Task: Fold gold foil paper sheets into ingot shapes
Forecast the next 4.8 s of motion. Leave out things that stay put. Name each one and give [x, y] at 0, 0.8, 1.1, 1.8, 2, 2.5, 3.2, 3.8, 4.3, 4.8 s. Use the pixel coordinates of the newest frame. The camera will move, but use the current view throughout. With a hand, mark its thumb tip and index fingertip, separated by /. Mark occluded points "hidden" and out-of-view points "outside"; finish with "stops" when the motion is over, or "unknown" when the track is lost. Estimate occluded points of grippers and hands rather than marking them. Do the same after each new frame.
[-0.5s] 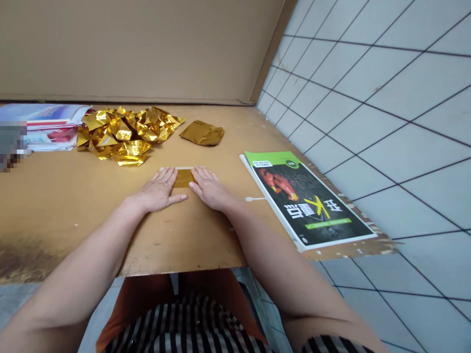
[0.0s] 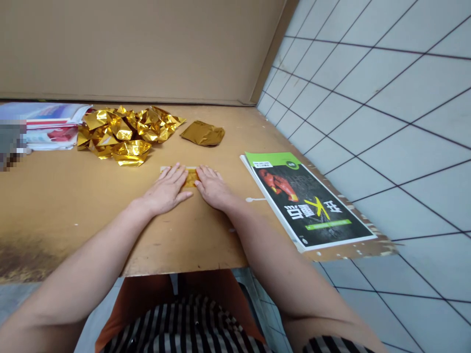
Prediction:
gold foil sheet with pale paper backing: [188, 177] [185, 177] [185, 177] [181, 173] stops
left hand: [191, 192]/[187, 172] [187, 194]/[180, 173] [185, 193]/[178, 172] [197, 202]/[194, 178] [196, 200]/[188, 174] [185, 194]/[174, 168] [167, 176]/[169, 170] [162, 176]/[164, 155] [157, 183]/[166, 181] [185, 197]/[184, 188]
right hand: [194, 180]/[193, 168] [194, 179]/[188, 169] [198, 178]/[191, 167] [183, 173]/[183, 166] [183, 174]/[183, 165] [177, 180]/[173, 166] [195, 174]/[193, 164] [198, 176]/[190, 163] [203, 181]/[191, 182] [197, 185]/[191, 182]

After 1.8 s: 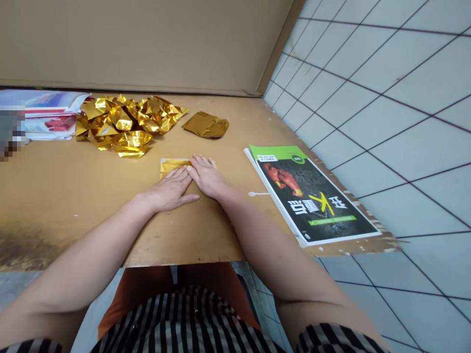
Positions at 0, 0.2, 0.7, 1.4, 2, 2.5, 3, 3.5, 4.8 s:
left hand: [199, 196]/[196, 171] [198, 193]/[190, 167] [186, 187]/[176, 161] [168, 169]/[171, 163] [164, 168]/[165, 148] [158, 175]/[167, 174] [187, 190]/[186, 181] [186, 180]/[189, 180] [159, 168]/[153, 169]
right hand: [185, 165]/[185, 159] [185, 167]/[185, 158] [179, 172]/[174, 158] [197, 167]/[196, 157] [200, 170]/[192, 156] [206, 174]/[194, 175] [200, 178]/[193, 175] [187, 169]/[182, 170] [205, 168]/[203, 169]

